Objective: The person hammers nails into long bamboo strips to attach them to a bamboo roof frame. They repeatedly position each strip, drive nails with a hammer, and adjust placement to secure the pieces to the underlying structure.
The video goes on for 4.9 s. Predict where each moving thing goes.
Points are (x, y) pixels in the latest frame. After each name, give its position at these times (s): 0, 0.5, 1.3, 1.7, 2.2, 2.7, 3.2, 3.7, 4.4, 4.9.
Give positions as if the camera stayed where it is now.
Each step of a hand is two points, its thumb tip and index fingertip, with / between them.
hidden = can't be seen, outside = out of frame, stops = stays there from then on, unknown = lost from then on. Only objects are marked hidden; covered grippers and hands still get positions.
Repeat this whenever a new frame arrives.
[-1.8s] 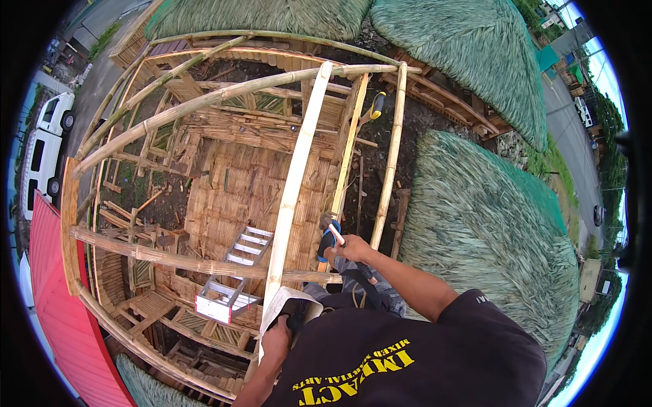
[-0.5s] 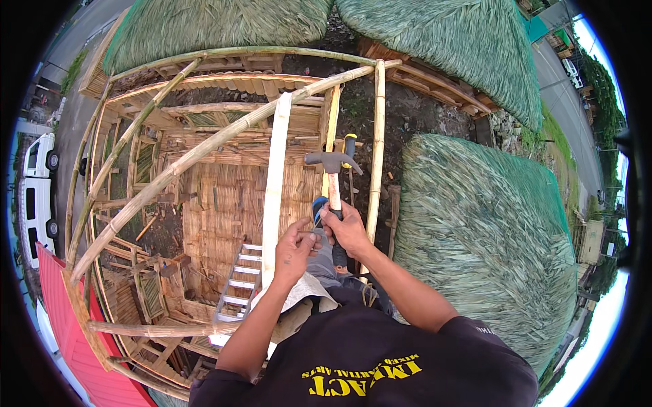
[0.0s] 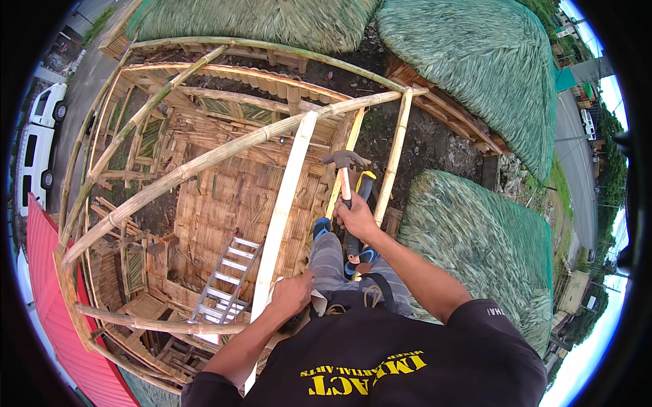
claw hammer: (345, 187) (322, 136) (314, 112) (313, 114) (315, 116) (311, 117) (330, 128) (326, 131) (323, 127) (319, 127)
long pale split bamboo strip: (279, 219) (279, 219) (266, 231) (264, 230) (266, 222) (264, 209) (270, 188) (273, 187) (278, 181) (280, 183)
left hand: (311, 282)/(308, 280) (298, 196)/(297, 187) (297, 153)/(296, 153) (297, 157)/(295, 155) (294, 167)/(292, 166) (298, 136)/(296, 134) (303, 122)/(300, 121) (303, 123)/(300, 121) (298, 128)/(297, 117) (297, 129)/(294, 115)
right hand: (336, 204)/(338, 203) (314, 146)/(321, 142) (308, 117)/(311, 111) (304, 118)/(308, 115) (305, 120)/(309, 115) (302, 119)/(306, 116) (331, 134)/(330, 131) (329, 135)/(329, 131) (324, 135)/(323, 128) (322, 134)/(324, 133)

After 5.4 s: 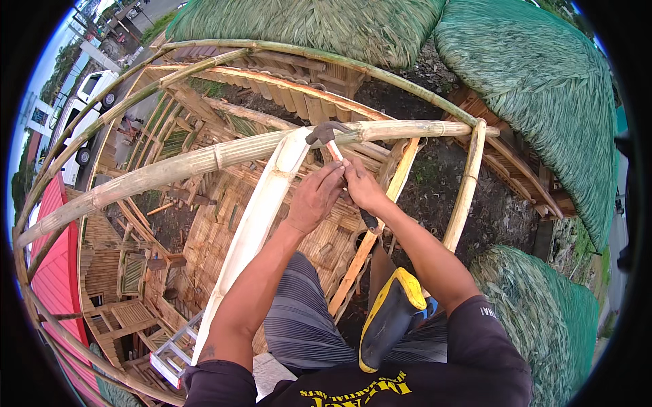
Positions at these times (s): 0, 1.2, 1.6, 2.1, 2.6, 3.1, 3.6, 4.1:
claw hammer: (337, 158) (332, 157) (338, 152) (362, 167) (308, 154) (224, 305) (230, 295) (161, 391)
long pale split bamboo strip: (242, 249) (236, 239) (228, 253) (227, 262) (210, 316) (338, 312) stops
left hand: (335, 187)/(341, 166) (302, 140)/(294, 133) (291, 188)/(266, 160) (293, 187)/(268, 160) (288, 198)/(259, 168) (212, 373)/(194, 373) (215, 378)/(196, 366) (212, 377)/(200, 365)
right hand: (345, 160)/(340, 166) (337, 165)/(343, 160) (340, 166)/(348, 172) (342, 160)/(342, 152) (314, 174)/(316, 161) (229, 311)/(223, 299) (234, 304)/(232, 291) (158, 389)/(159, 391)

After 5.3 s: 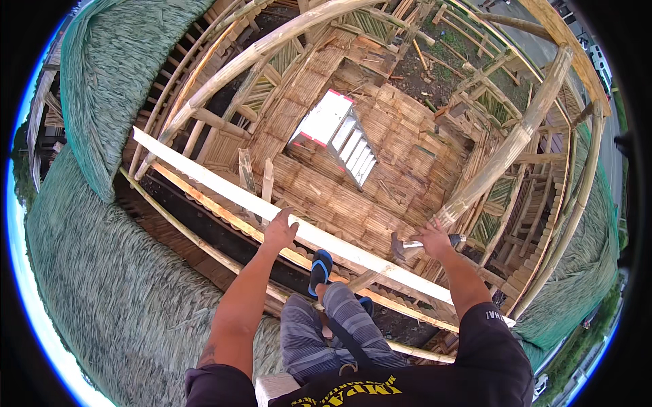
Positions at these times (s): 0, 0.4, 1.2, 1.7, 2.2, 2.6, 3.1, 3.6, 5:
claw hammer: (420, 243) (407, 227) (208, 173) (215, 163) (208, 164) (186, 151) (187, 146) (196, 143) (176, 146)
left hand: (298, 226)/(289, 210) (218, 183)/(204, 155) (209, 107)/(212, 87) (205, 108)/(210, 84) (188, 123)/(194, 112) (189, 120)/(196, 109) (183, 127)/(188, 115) (181, 129)/(191, 118) (120, 144)/(122, 143)
right hand: (424, 245)/(412, 238) (407, 231)/(405, 224) (199, 172)/(205, 178) (206, 164)/(213, 168) (202, 163)/(210, 166) (186, 155)/(188, 149) (184, 148)/(189, 144) (192, 146)/(199, 143) (172, 144)/(180, 142)

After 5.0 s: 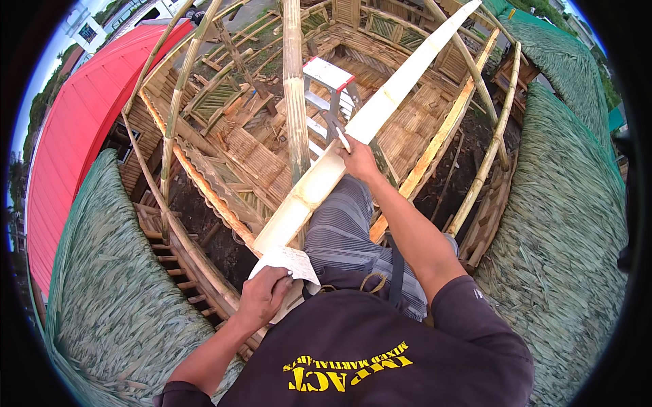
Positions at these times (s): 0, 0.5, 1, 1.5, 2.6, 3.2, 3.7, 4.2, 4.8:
claw hammer: (344, 142) (352, 172) (377, 201) (361, 198) (367, 187) (358, 166) (343, 172) (343, 172) (343, 187)
long pale split bamboo strip: (373, 116) (373, 116) (372, 116) (364, 126) (368, 114) (369, 112) (363, 115) stops
left hand: (287, 281)/(287, 272) (319, 189)/(318, 183) (310, 178)/(309, 173) (312, 179)/(310, 174) (299, 196)/(293, 177) (300, 196)/(295, 175) (299, 193)/(294, 176) (301, 196)/(298, 177) (300, 192)/(295, 173)
right hand: (338, 150)/(340, 133) (338, 176)/(342, 183) (369, 214)/(377, 209) (353, 194)/(358, 186) (365, 199)/(367, 194) (356, 178)/(359, 175) (353, 184)/(357, 180) (352, 184)/(357, 179) (349, 198)/(350, 193)

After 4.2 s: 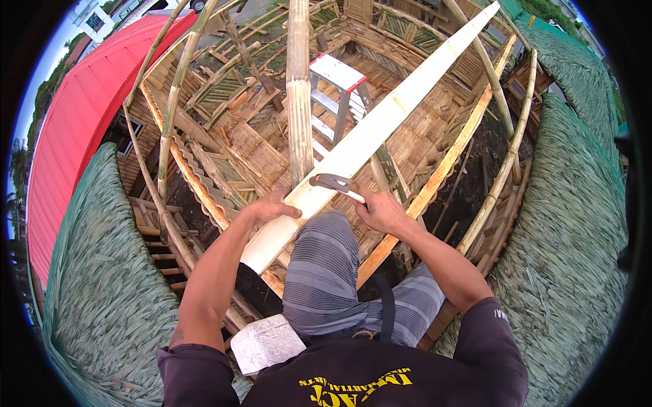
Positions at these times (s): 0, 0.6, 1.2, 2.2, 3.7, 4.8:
claw hammer: (350, 193) (350, 209) (352, 198) (352, 218) (361, 222) (410, 214)
long pale split bamboo strip: (375, 128) (373, 131) (376, 129) (375, 131) (367, 139) (409, 93)
left hand: (302, 218)/(299, 193) (300, 214)/(296, 189) (308, 194)/(310, 186) (309, 207)/(311, 197) (304, 199)/(296, 182) (388, 137)/(398, 118)
right hand: (360, 208)/(366, 202) (355, 223)/(357, 216) (343, 209)/(346, 208) (355, 232)/(362, 230) (356, 232)/(361, 224) (407, 195)/(407, 201)

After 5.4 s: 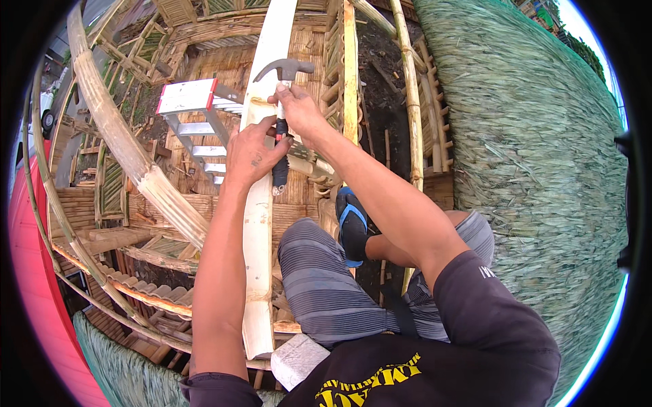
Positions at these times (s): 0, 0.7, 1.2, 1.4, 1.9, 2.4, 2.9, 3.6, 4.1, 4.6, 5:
claw hammer: (282, 120) (259, 128) (300, 156) (306, 160) (287, 154) (287, 155) (288, 153) (301, 163) (302, 162) (301, 157) (310, 200)
short pointed bamboo piece: hidden hidden (300, 157) (300, 157) (300, 168) (300, 164) (300, 161) (320, 125) (314, 125) (309, 127) (290, 102)
left hand: (289, 141)/(277, 124) (265, 134)/(257, 129) (312, 160)/(307, 156) (314, 163)/(311, 158) (300, 150)/(296, 160) (301, 152)/(296, 160) (302, 150)/(297, 155) (303, 149)/(301, 146) (299, 141)/(290, 133) (308, 130)/(301, 129) (321, 189)/(316, 184)
right hand: (279, 84)/(275, 96) (309, 136)/(308, 147) (312, 199)/(313, 199) (308, 196)/(312, 191) (314, 195)/(317, 192) (319, 191)/(319, 193) (319, 183)/(320, 186) (305, 164)/(310, 167) (300, 109)/(312, 119) (316, 123)/(316, 132) (296, 103)/(298, 115)

